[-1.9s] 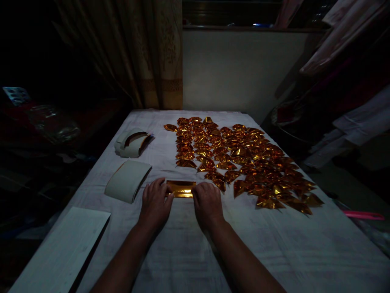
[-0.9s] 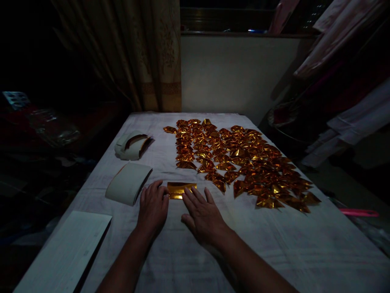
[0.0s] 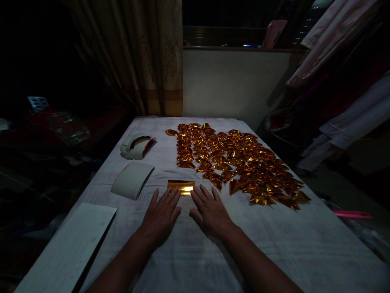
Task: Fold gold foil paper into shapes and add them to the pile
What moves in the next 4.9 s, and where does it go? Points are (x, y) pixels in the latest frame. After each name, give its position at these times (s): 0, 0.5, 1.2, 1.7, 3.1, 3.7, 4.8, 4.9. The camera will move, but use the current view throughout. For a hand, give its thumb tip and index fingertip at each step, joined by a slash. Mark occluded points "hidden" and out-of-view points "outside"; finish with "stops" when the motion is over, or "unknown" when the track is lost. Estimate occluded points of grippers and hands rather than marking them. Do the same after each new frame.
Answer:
gold foil sheet with white back: (181, 187) (181, 188) (180, 190) (179, 194) (186, 181) (179, 186) stops
left hand: (178, 207)/(181, 192) (171, 196)/(171, 195) (169, 192)/(168, 192) (167, 187)/(165, 181) (177, 198)/(173, 180) (170, 195)/(173, 195) (173, 196)/(177, 192) (175, 195)/(176, 194)
right hand: (189, 210)/(190, 192) (192, 205)/(189, 192) (196, 199)/(190, 192) (206, 189)/(201, 179) (193, 189)/(194, 186) (190, 194)/(185, 189) (193, 196)/(187, 191) (193, 194)/(188, 191)

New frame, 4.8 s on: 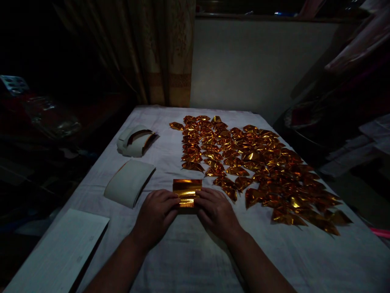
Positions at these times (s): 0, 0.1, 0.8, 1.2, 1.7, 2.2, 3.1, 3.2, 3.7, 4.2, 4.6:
left hand: (176, 206)/(181, 201) (178, 206)/(180, 203) (175, 199)/(176, 191) (176, 206)/(181, 203) (178, 205)/(179, 199) (175, 198)/(179, 190) (179, 201)/(181, 194) (178, 201)/(181, 194) (174, 197)/(175, 185) (176, 200)/(178, 195) (174, 197)/(176, 192)
right hand: (200, 206)/(192, 200) (201, 204)/(194, 200) (201, 195)/(203, 200) (202, 204)/(200, 200) (204, 197)/(200, 189) (203, 197)/(199, 193) (201, 199)/(198, 193) (202, 199)/(199, 194) (203, 198)/(199, 191) (205, 196)/(200, 193) (207, 196)/(201, 193)

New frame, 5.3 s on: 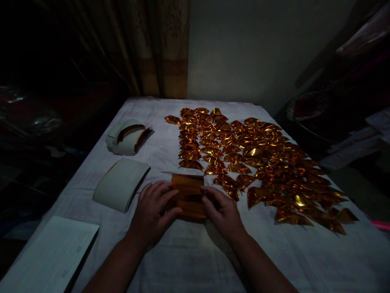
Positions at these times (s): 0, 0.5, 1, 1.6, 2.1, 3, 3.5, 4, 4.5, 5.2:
gold foil sheet with white back: (188, 197) (191, 198) (189, 197) (182, 198) (182, 192) (181, 191) (181, 191) (182, 190) (181, 191) (182, 197)
left hand: (176, 205)/(177, 191) (167, 201)/(178, 190) (169, 205)/(177, 198) (169, 207)/(176, 203) (170, 203)/(168, 204) (170, 200)/(166, 205) (168, 199)/(167, 193) (175, 199)/(169, 189) (168, 204)/(165, 190) (165, 196)/(162, 192)
right hand: (205, 197)/(199, 188) (207, 192)/(203, 191) (210, 196)/(200, 192) (199, 203)/(193, 198) (197, 198)/(199, 202) (199, 196)/(197, 190) (196, 195)/(200, 194) (199, 195)/(203, 197) (197, 197)/(200, 186) (198, 204)/(201, 182)

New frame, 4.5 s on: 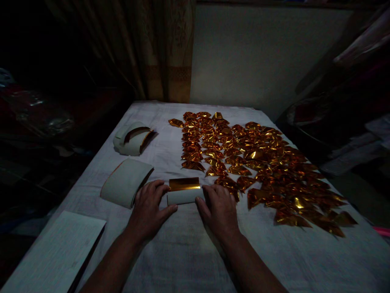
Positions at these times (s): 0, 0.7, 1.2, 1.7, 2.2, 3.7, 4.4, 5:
gold foil sheet with white back: (184, 191) (185, 195) (185, 197) (185, 197) (184, 199) (183, 192) stops
left hand: (171, 203)/(169, 190) (169, 195)/(166, 191) (175, 197)/(172, 192) (169, 199)/(168, 176) (172, 190)/(172, 187) (173, 201)/(174, 201) (186, 211)/(190, 197) (186, 214)/(189, 197)
right hand: (199, 197)/(202, 187) (200, 203)/(203, 182) (204, 199)/(203, 181) (205, 204)/(197, 186) (200, 201)/(199, 180) (197, 200)/(193, 200) (195, 194)/(196, 197) (195, 191)/(197, 195)

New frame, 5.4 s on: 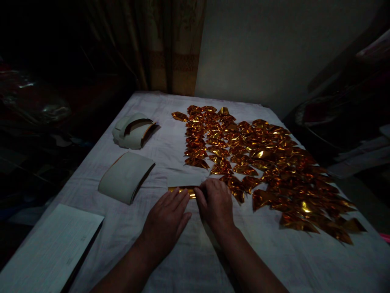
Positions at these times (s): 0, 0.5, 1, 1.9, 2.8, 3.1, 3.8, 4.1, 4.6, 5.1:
left hand: (188, 212)/(191, 196) (187, 211)/(192, 195) (176, 215)/(181, 199) (175, 212)/(178, 198) (167, 205)/(173, 198) (172, 199)/(178, 192) (176, 199)/(180, 192) (177, 197)/(181, 193) (176, 193)/(176, 194) (176, 192)/(175, 194)
right hand: (198, 186)/(200, 189) (193, 209)/(187, 191) (192, 212)/(192, 190) (190, 215)/(191, 190) (194, 214)/(194, 190) (197, 210)/(201, 187) (189, 199)/(183, 193) (187, 199)/(183, 193) (185, 197)/(185, 198) (187, 195)/(186, 197)

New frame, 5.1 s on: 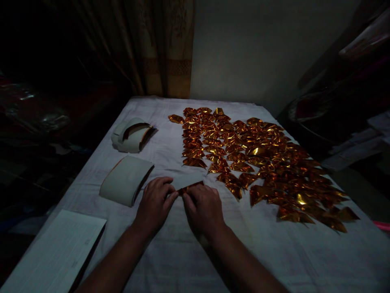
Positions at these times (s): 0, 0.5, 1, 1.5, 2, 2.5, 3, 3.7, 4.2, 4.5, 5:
left hand: (176, 192)/(174, 195) (175, 191)/(174, 194) (175, 191)/(174, 194) (175, 191)/(173, 195) (175, 191)/(173, 195) (174, 191)/(172, 193) (174, 191)/(172, 192) (180, 192)/(175, 189) (173, 188)/(173, 189) (182, 198)/(186, 195) (187, 200)/(189, 191)
right hand: (186, 195)/(185, 196) (185, 196)/(185, 199) (185, 193)/(185, 196) (186, 193)/(186, 195) (186, 193)/(186, 195) (185, 193)/(186, 195) (184, 192)/(187, 196) (188, 194)/(191, 197) (189, 194)/(191, 198) (189, 194)/(191, 198) (205, 196)/(198, 188)

